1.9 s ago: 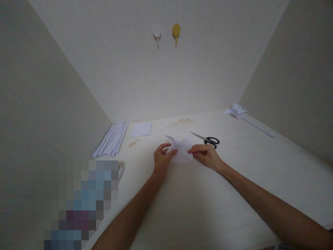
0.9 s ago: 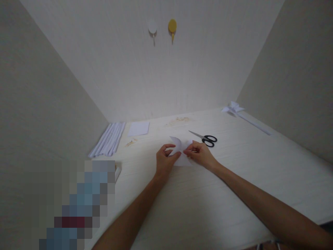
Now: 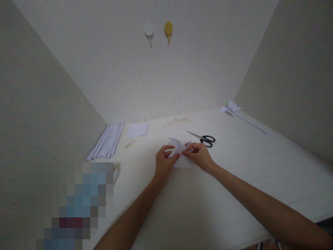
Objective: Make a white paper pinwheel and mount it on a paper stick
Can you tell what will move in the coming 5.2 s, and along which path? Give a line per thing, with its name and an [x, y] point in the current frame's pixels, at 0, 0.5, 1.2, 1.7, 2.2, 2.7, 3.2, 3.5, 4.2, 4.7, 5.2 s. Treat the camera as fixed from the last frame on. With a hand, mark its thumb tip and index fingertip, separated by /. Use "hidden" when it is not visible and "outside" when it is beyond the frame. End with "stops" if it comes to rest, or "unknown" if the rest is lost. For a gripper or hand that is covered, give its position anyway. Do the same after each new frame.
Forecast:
white paper pinwheel head: [181, 152] [182, 154] [187, 171] [185, 163] [176, 149] [178, 149] [179, 149] [180, 149] stops
left hand: [181, 154]/[175, 148] [182, 156]/[175, 147] [185, 170]/[184, 154] [182, 162]/[177, 147] [173, 148]/[164, 141] [177, 150]/[168, 143] [179, 152]/[171, 144] [179, 153]/[172, 144] stops
right hand: [182, 153]/[186, 153] [183, 154]/[191, 147] [186, 170]/[183, 148] [187, 155]/[187, 143] [187, 157]/[183, 153] [182, 154]/[183, 154] [181, 152]/[184, 155] [181, 152]/[184, 153] [181, 153]/[185, 154] [181, 153]/[185, 155] [182, 153]/[186, 152]

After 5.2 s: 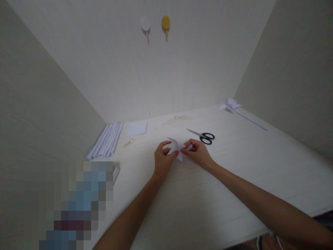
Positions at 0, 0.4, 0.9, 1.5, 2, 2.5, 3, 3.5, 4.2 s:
white paper pinwheel head: [180, 149] [181, 150] [180, 150] [186, 167] [169, 187] [163, 185] [162, 186] [163, 179] [165, 144]
short wooden toothpick pin: hidden hidden hidden hidden hidden hidden hidden [135, 142] [178, 141]
left hand: [180, 151]/[172, 143] [181, 152]/[173, 144] [181, 152]/[173, 144] [179, 169]/[180, 156] [160, 191]/[171, 171] [153, 188]/[168, 171] [155, 188]/[169, 169] [157, 181]/[166, 163] [164, 145]/[159, 141]
right hand: [181, 151]/[185, 150] [182, 150]/[189, 149] [182, 150]/[190, 149] [190, 141]/[192, 143] [139, 143]/[140, 143] [134, 146]/[133, 145] [136, 145]/[135, 147] [139, 141]/[137, 143] [181, 144]/[178, 143]

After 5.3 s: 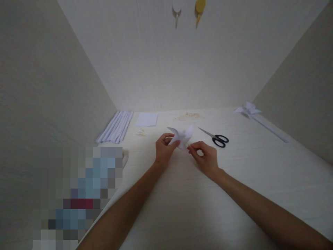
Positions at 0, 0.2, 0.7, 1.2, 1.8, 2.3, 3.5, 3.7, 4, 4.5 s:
left hand: [181, 141]/[175, 136] [182, 142]/[176, 138] [182, 142]/[176, 138] [183, 143]/[177, 138] [184, 144]/[179, 139] [183, 144]/[178, 139] [183, 144]/[178, 140] stops
right hand: [190, 148]/[190, 150] [189, 149]/[189, 152] [193, 148]/[196, 152] [189, 148]/[191, 152] [190, 148]/[192, 154] [190, 148]/[193, 153] [189, 148]/[186, 149] stops

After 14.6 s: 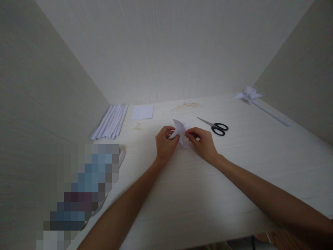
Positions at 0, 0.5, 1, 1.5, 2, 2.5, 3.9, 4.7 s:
left hand: [179, 136]/[176, 130] [178, 135]/[175, 131] [178, 136]/[176, 130] [178, 135]/[175, 130] [176, 134]/[172, 129] [176, 132]/[169, 128] [180, 133]/[173, 127] [180, 135]/[175, 129]
right hand: [187, 134]/[185, 136] [185, 139]/[182, 137] [185, 141]/[178, 135] [186, 141]/[178, 137] [187, 140]/[180, 137] [187, 138]/[185, 135] [188, 136]/[188, 138] [186, 139]/[186, 143]

